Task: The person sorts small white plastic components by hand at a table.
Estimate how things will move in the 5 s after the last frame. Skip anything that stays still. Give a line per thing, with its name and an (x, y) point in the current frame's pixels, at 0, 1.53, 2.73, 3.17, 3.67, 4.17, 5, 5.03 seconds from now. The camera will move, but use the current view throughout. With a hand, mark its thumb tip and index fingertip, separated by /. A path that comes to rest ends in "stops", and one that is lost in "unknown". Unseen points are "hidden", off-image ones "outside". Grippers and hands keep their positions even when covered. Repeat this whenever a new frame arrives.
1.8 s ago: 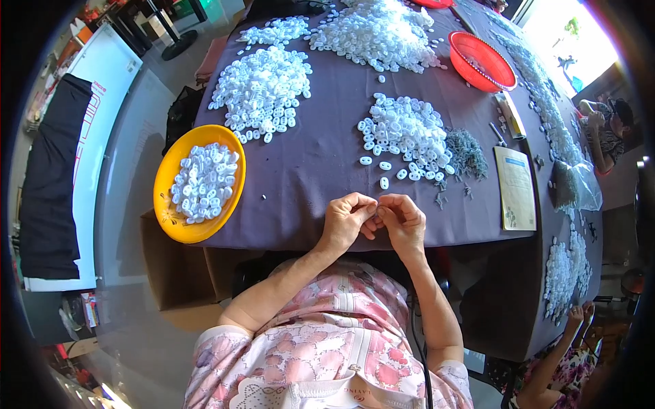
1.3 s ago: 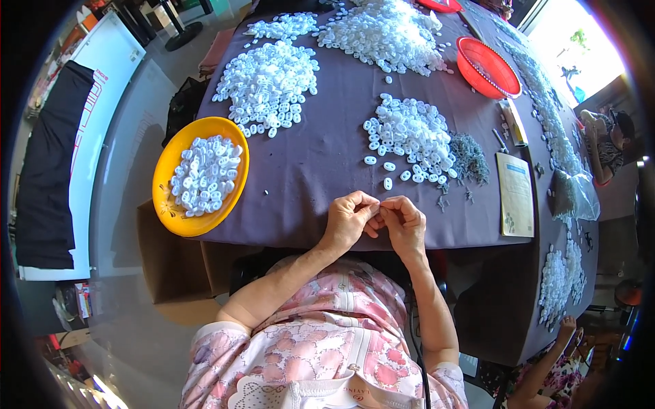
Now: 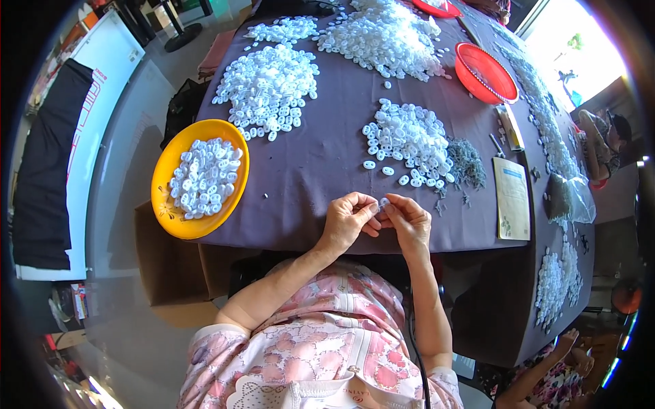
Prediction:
white oval plastic shell: (384, 202) (381, 204) hidden hidden hidden hidden (380, 215) (381, 215)
left hand: (376, 203)/(377, 206) (376, 204)/(379, 207) (378, 215)/(381, 210) (376, 214)/(381, 212) (377, 216)/(375, 216) (377, 216)/(373, 218) (377, 208)/(374, 212) (377, 208)/(373, 212)
right hand: (387, 204)/(386, 197) (384, 209)/(384, 202) (385, 219)/(385, 213) (387, 220)/(386, 215) (387, 220)/(385, 216) (387, 222)/(384, 217) (381, 223)/(383, 207) (381, 222)/(384, 207)

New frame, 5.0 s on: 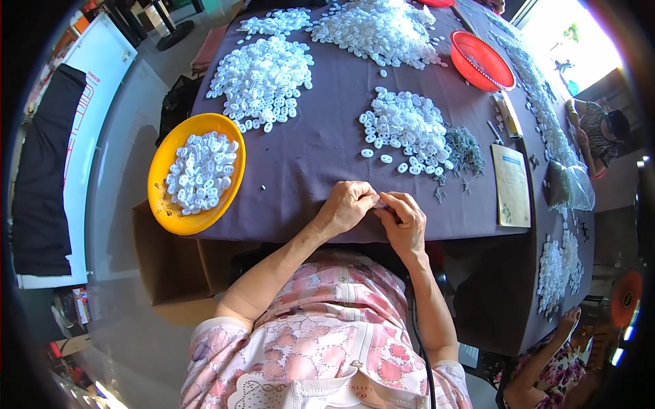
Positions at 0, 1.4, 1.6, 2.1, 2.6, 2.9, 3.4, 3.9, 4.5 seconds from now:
white oval plastic shell: (378, 204) (376, 204) (377, 205) (377, 204) (259, 161) (228, 160) hidden hidden hidden
white oval plastic shell: (380, 203) (378, 204) (378, 204) (378, 203) (261, 161) (229, 159) hidden hidden hidden
left hand: (376, 196)/(372, 200) (371, 196)/(371, 205) (373, 197)/(373, 206) (376, 197)/(374, 204) (259, 160)/(258, 165) (223, 157)/(221, 157) (371, 158)/(372, 156) (406, 154)/(404, 147) (392, 157)/(391, 158)
right hand: (381, 210)/(382, 195) (373, 214)/(380, 195) (374, 212)/(380, 196) (375, 212)/(381, 198) (449, 197)/(449, 195) (445, 193)/(445, 194) stops

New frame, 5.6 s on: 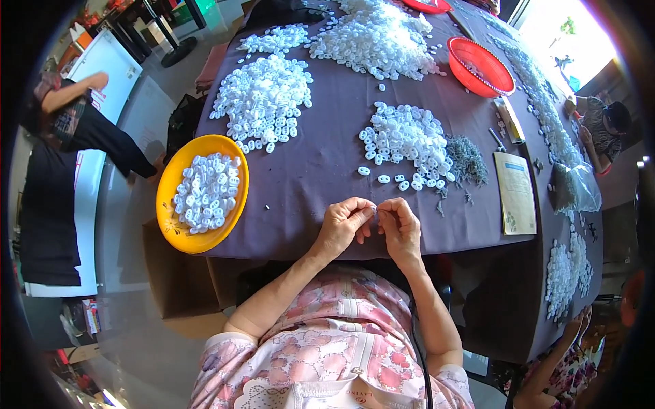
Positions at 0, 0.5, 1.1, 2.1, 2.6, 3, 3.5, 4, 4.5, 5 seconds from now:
white oval plastic shell: (384, 179) (384, 179) (384, 179) (383, 179) (381, 196) (378, 198) (377, 200) (373, 203) (372, 202) hidden
left hand: (372, 208)/(375, 209) (371, 208)/(374, 211) (371, 211)/(375, 214) (367, 202)/(368, 204) (367, 199)/(368, 203) (368, 200)/(369, 203) (369, 201)/(370, 205) (368, 202)/(370, 205) (369, 202)/(373, 204) (383, 217)/(385, 212)
right hand: (381, 212)/(380, 210) (378, 214)/(382, 210) (376, 215)/(379, 214) (390, 183)/(388, 177) (385, 198)/(384, 192) (380, 202)/(380, 193) (380, 203)/(380, 194) (378, 205)/(377, 198) (376, 207)/(374, 199) (393, 224)/(389, 217)

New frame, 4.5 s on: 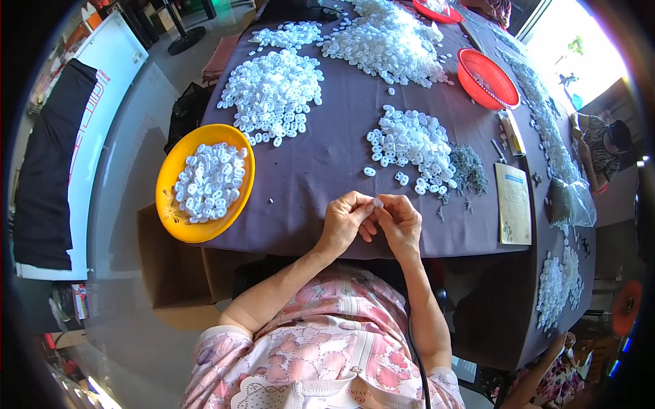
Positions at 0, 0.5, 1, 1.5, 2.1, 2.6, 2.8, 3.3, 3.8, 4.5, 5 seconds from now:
white oval plastic shell: (377, 202) hidden hidden hidden hidden (385, 218) stops
white oval plastic shell: (376, 204) hidden hidden hidden hidden (382, 219) stops
left hand: (373, 202)/(376, 205) (385, 218)/(387, 213) (384, 220)/(387, 216) (382, 220)/(383, 219) (381, 220)/(379, 218) (381, 210)/(378, 221) stops
right hand: (378, 208)/(378, 200) (394, 226)/(391, 219) (393, 224)/(391, 220) (394, 223)/(392, 221) (391, 224)/(389, 220) (386, 226)/(390, 212) stops

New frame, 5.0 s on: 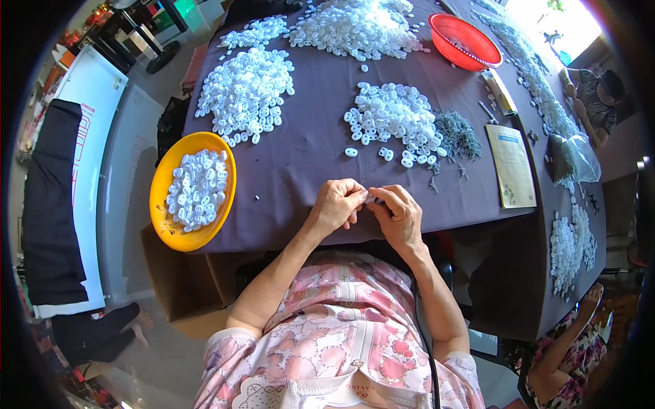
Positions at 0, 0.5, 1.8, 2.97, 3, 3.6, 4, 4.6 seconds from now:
white oval plastic shell: (369, 197) (269, 170) hidden hidden hidden hidden hidden hidden
white oval plastic shell: (367, 198) (267, 171) hidden hidden hidden hidden hidden hidden
white oval plastic shell: (383, 151) (383, 151) hidden (369, 199) stops
left hand: (365, 190)/(366, 200) (267, 167)/(268, 171) (377, 163)/(373, 161) (367, 197)/(369, 195) stops
right hand: (373, 206)/(373, 192) (442, 192)/(444, 190) (430, 189)/(429, 186) (376, 194)/(377, 193) (376, 194)/(377, 193) (378, 191)/(376, 189) (375, 193)/(373, 190) (374, 195)/(372, 192)

